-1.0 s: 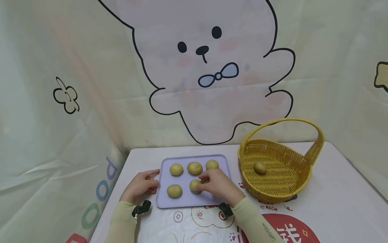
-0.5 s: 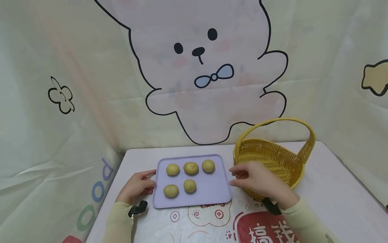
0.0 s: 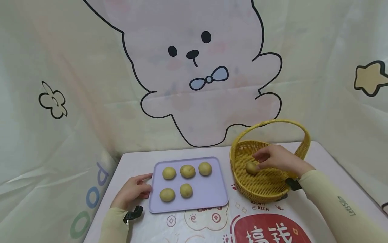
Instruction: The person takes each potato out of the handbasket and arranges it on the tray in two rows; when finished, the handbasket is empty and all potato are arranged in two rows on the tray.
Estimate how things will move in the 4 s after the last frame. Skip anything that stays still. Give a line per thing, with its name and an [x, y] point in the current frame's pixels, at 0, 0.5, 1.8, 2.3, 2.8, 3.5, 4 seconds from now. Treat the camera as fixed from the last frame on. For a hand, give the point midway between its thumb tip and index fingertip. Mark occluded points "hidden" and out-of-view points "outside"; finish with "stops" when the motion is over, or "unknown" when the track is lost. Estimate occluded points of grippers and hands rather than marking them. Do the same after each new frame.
small yellow potato: [252, 168] [252, 168] [254, 165] [248, 176] [220, 183] [206, 186] [206, 186]
right hand: [257, 163] [256, 167] [256, 167] [250, 178] [221, 185] [208, 188] [207, 188]

